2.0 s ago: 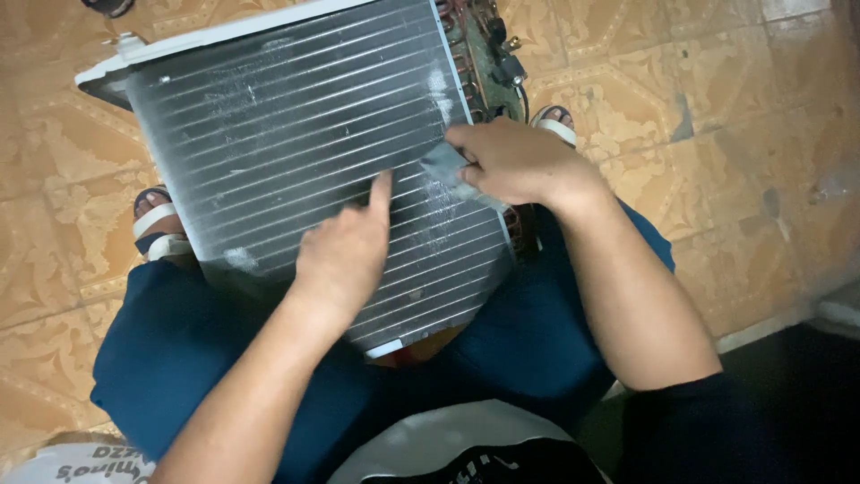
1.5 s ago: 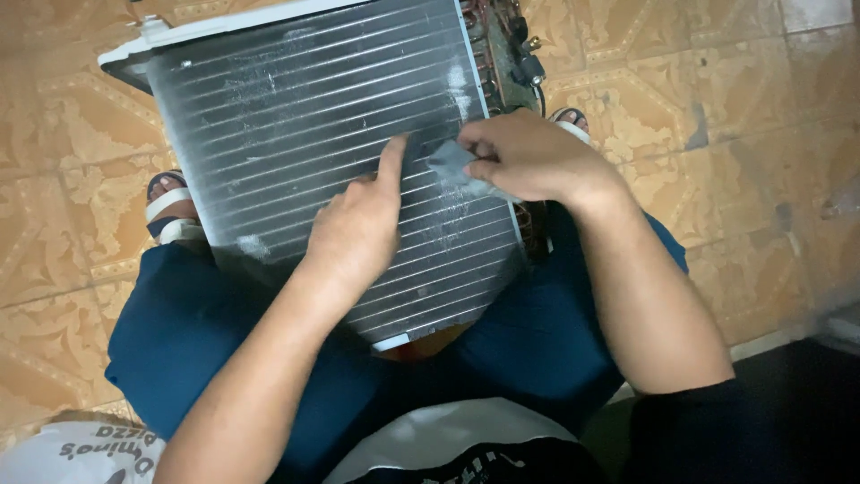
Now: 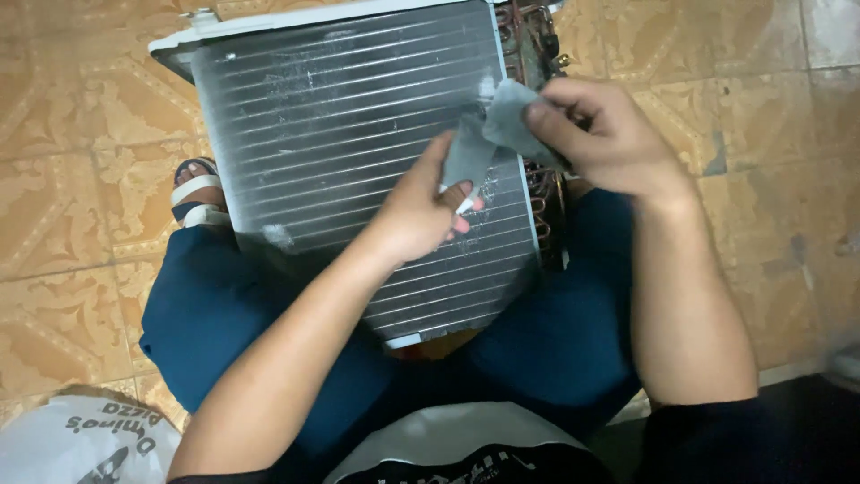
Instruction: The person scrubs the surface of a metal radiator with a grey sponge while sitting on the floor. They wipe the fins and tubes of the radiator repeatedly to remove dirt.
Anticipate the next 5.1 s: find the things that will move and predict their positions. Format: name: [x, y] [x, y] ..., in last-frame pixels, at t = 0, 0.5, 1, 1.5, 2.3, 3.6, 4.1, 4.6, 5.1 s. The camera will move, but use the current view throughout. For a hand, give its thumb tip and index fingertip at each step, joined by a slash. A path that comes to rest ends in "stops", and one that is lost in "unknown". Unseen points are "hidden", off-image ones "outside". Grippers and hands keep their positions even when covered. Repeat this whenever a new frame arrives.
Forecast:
grey flat metal scraper: [513, 117] [519, 133] [546, 110] [537, 120] [532, 117] [506, 105] [495, 115] stops
long grey flat metal scraper: [466, 159] [387, 132] [308, 106] [386, 141] [471, 225] [471, 137] stops
left hand: [463, 188]/[462, 129] [327, 179]/[349, 110] [270, 147]/[295, 79] [347, 169]/[357, 138] [444, 222]/[481, 185] [467, 160]/[469, 152] [467, 160]/[468, 152] [466, 164]/[466, 157] [471, 167]/[468, 156]
right hand: [531, 119]/[533, 139] [533, 131]/[544, 140] [556, 120]/[573, 110] [544, 133]/[557, 116] [542, 128]/[556, 115] [518, 118]/[522, 114] [506, 129]/[511, 132] [503, 129]/[508, 134] [500, 135]/[508, 139]

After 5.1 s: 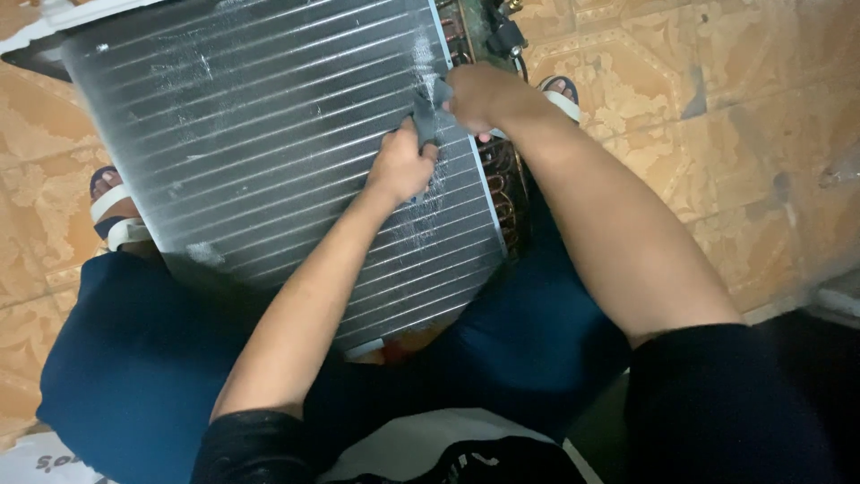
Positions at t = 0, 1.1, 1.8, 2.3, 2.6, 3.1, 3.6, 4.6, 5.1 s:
right hand: [453, 109]/[463, 112] [453, 104]/[460, 106] [452, 94]/[460, 93] [447, 98]/[458, 107] [443, 103]/[445, 98] [454, 97]/[457, 96] [450, 95]/[450, 86] [451, 92]/[458, 92] [455, 93]/[458, 93]

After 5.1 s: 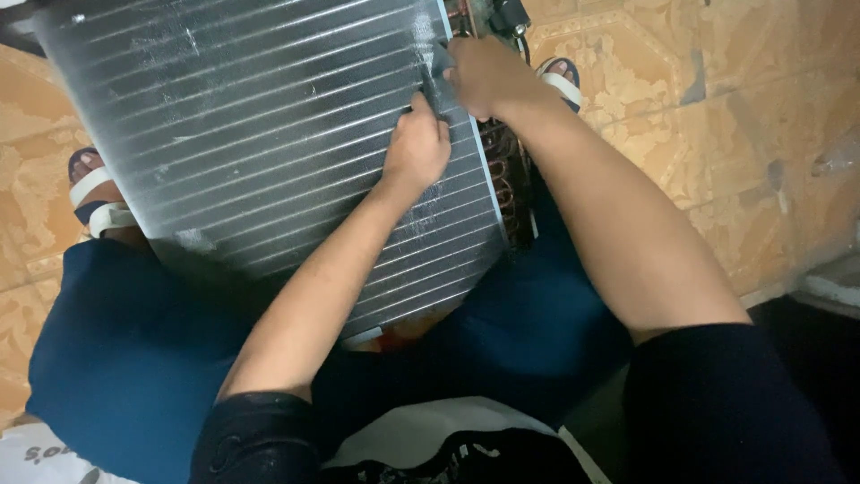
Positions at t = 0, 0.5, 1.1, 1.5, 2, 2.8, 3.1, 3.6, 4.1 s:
right hand: [458, 75]/[461, 76] [453, 75]/[453, 66] [455, 75]/[459, 69] [450, 75]/[454, 69] [452, 63]/[455, 54] [447, 76]/[450, 66] [452, 68]/[455, 67] [446, 80]/[448, 62] [453, 69]/[456, 61]

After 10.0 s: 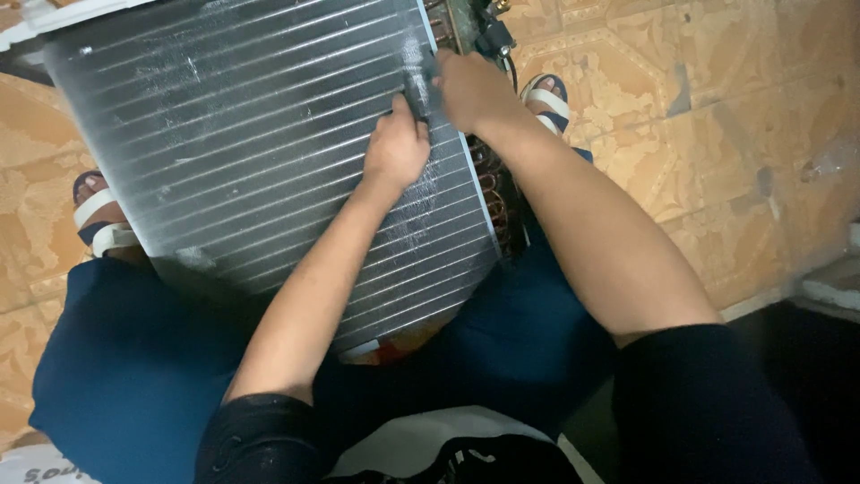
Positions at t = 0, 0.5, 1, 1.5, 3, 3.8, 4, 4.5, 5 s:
right hand: [444, 83]/[442, 70] [443, 89]/[445, 81] [437, 91]/[436, 82] [434, 88]/[437, 77] [440, 88]/[435, 80] [442, 88]/[434, 76] [437, 87]/[433, 75] [433, 85]/[426, 71] [438, 89]/[438, 87]

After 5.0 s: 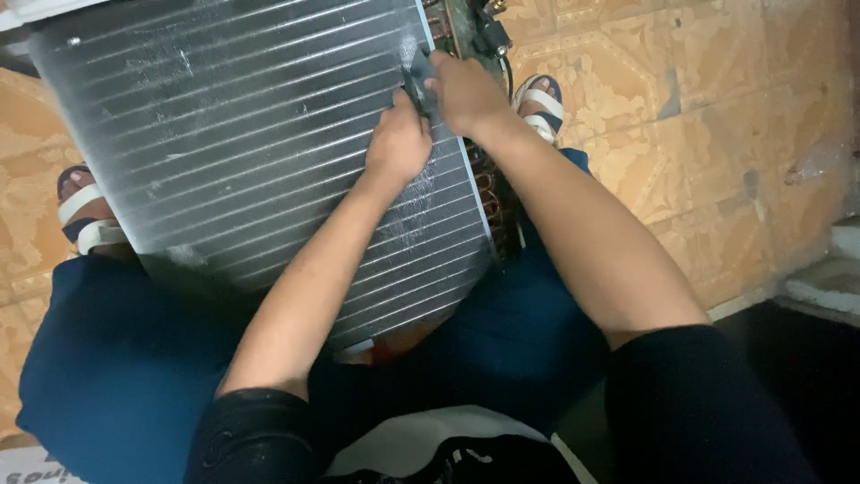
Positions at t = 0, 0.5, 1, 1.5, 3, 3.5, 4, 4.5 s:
grey flat metal scraper: [422, 69] [420, 72] [424, 79] [422, 76] [414, 33] [444, 36] [453, 150] [446, 145]
long grey flat metal scraper: [414, 91] [412, 93] [413, 94] [413, 93] [412, 95] [339, 65] [341, 71] [342, 74]
left hand: [418, 123]/[405, 106] [415, 120]/[406, 110] [416, 118]/[406, 109] [418, 113]/[407, 108] [417, 122]/[402, 109] [353, 84]/[344, 65] [354, 91]/[346, 80] [354, 92]/[346, 82]
right hand: [437, 85]/[438, 82] [437, 90]/[434, 82] [440, 96]/[440, 88] [439, 93]/[439, 82] [424, 48]/[428, 47] [453, 46]/[453, 40] [479, 124]/[416, 95] [455, 118]/[414, 86]

